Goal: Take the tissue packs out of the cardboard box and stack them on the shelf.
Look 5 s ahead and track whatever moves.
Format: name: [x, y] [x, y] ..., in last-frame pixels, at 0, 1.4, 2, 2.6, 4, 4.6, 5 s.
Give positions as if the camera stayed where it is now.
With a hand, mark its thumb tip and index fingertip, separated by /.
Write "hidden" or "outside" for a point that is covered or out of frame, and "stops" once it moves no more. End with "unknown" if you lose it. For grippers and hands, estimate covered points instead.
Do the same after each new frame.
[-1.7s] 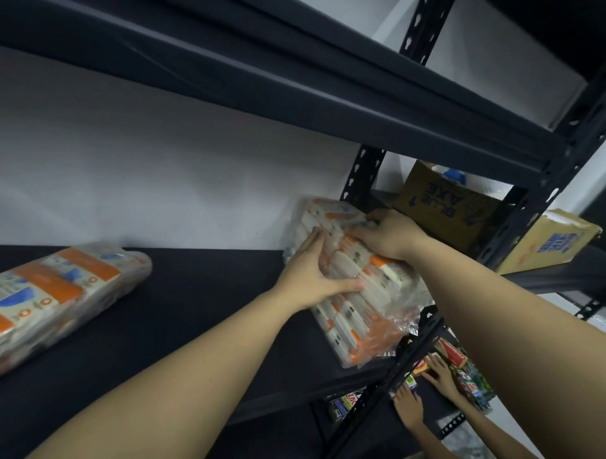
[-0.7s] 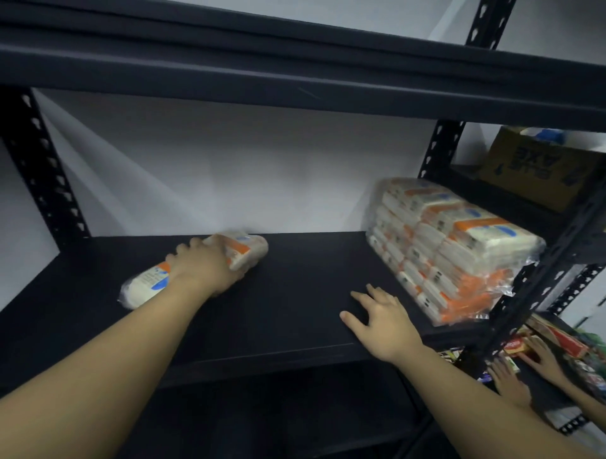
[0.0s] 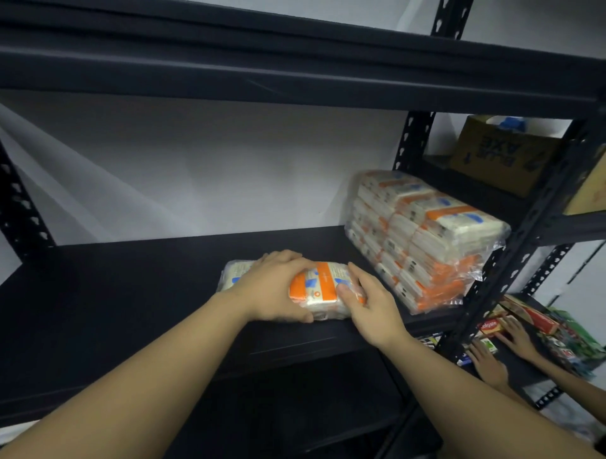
orange and white tissue pack: [294, 289] [429, 158] [433, 175] [434, 176] [460, 181] [470, 185] [469, 184]
stack of orange and white tissue packs: [421, 241] [421, 241] [421, 241] [421, 241] [421, 241] [436, 254] [446, 254]
left hand: [314, 316]/[317, 261] [383, 150]/[384, 147] [387, 162]/[386, 158] [391, 170]/[381, 165] [442, 192]/[427, 150] [470, 219]/[464, 180] [461, 222]/[465, 183]
right hand: [339, 285]/[351, 264] [455, 177]/[494, 138] [448, 202]/[483, 171] [452, 205]/[486, 174] [438, 306]/[449, 295] [431, 302]/[457, 283] [431, 303]/[480, 269]

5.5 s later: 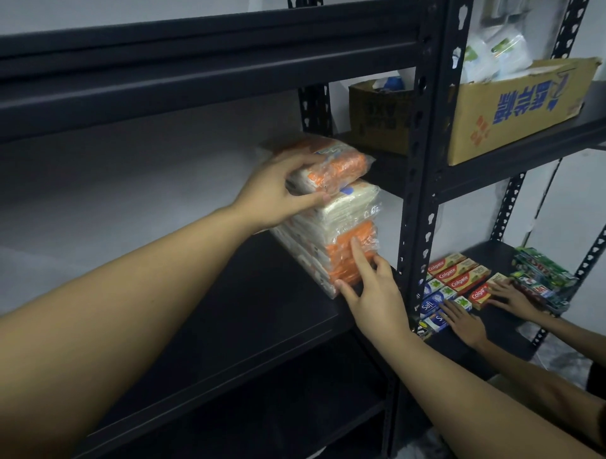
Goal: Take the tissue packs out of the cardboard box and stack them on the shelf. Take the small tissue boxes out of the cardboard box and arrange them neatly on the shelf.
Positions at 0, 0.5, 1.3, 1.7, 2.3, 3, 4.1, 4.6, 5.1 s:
left hand: [328, 197]/[324, 158] [317, 190]/[312, 155] [310, 192]/[306, 156] [312, 197]/[307, 160] [304, 187]/[308, 155] [269, 273]/[247, 235] outside outside outside
right hand: [339, 280]/[358, 235] [327, 271]/[345, 228] [319, 277]/[345, 227] [333, 275]/[356, 243] [342, 263]/[357, 245] [335, 300]/[349, 270] outside outside outside

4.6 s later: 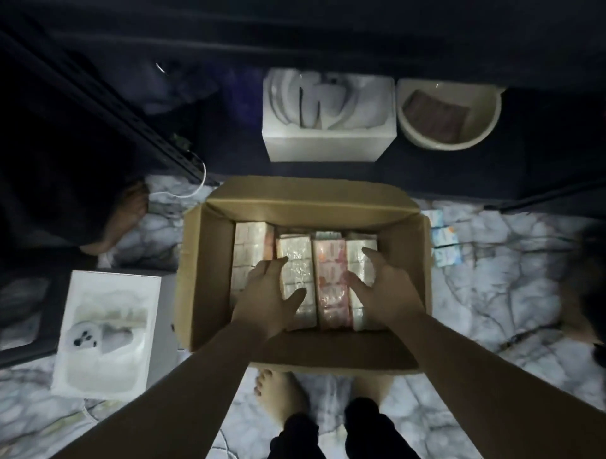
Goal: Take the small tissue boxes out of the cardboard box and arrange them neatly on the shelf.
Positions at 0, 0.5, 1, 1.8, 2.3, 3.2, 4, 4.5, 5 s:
pink small tissue multipack: [332, 283] [332, 283] [333, 288] [325, 302] hidden hidden hidden hidden hidden
left hand: [303, 290]/[287, 256] [334, 266]/[327, 235] [339, 280]/[325, 254] [327, 321]/[318, 266] unknown
right hand: [345, 271]/[363, 249] [346, 260]/[356, 237] [346, 265]/[361, 247] [357, 317]/[367, 261] unknown

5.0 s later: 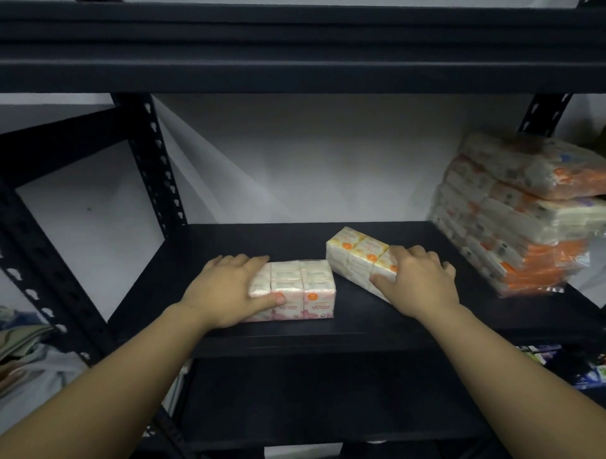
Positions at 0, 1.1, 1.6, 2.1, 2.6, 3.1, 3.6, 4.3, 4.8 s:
pink small tissue multipack: [276, 291] [275, 223] stops
yellow small tissue multipack: [377, 267] [377, 263] [376, 262] [384, 265] [379, 282] [365, 288] [372, 281] [356, 276] [369, 263]
left hand: [283, 297]/[268, 257] [297, 224]/[292, 199] [310, 234]/[297, 204] [354, 248]/[347, 233] [384, 282]/[368, 253] [358, 290]/[353, 261] [348, 269]/[333, 266] [331, 295]/[305, 244] [315, 295]/[292, 263]
right hand: [373, 271]/[391, 248] [370, 265]/[399, 242] [371, 265]/[399, 244] [372, 274]/[406, 246] [394, 268]/[397, 279] [371, 257]/[359, 241] [378, 265]/[387, 264] [366, 294]/[388, 256] [335, 269]/[351, 235]

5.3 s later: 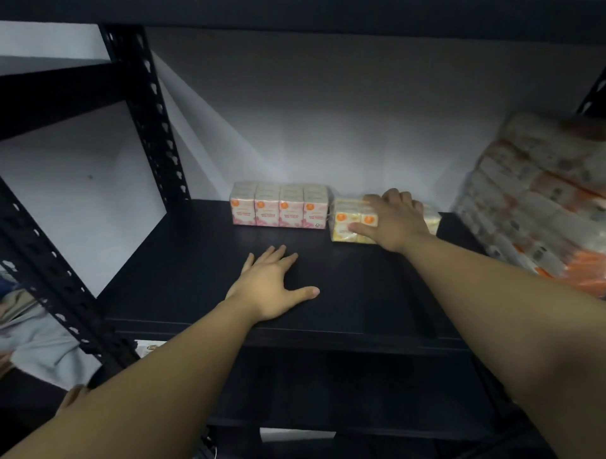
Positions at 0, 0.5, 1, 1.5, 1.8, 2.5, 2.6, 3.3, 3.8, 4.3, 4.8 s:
yellow small tissue multipack: [383, 221] [383, 212] [384, 211] [374, 206] [374, 207] [368, 210] stops
left hand: [317, 287]/[296, 251] [318, 283]/[299, 250] [316, 219]/[307, 184] [305, 206]/[302, 180] [305, 212]/[297, 180] [294, 363]/[285, 314] [295, 411]/[289, 362] outside outside outside outside
right hand: [350, 223]/[366, 198] [350, 214]/[367, 191] [351, 215]/[368, 193] [342, 209]/[359, 188] [343, 214]/[363, 182] [336, 355]/[347, 328] [342, 399]/[352, 376] outside outside outside outside

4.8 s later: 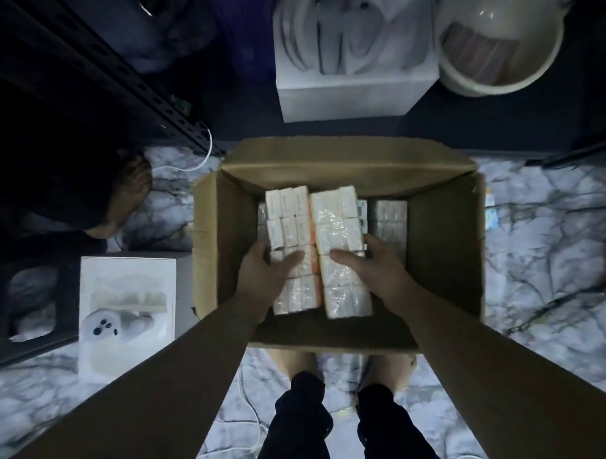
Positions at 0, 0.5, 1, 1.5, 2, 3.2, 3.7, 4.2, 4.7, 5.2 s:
left hand: [301, 254]/[290, 246] [283, 347]/[280, 258] unknown

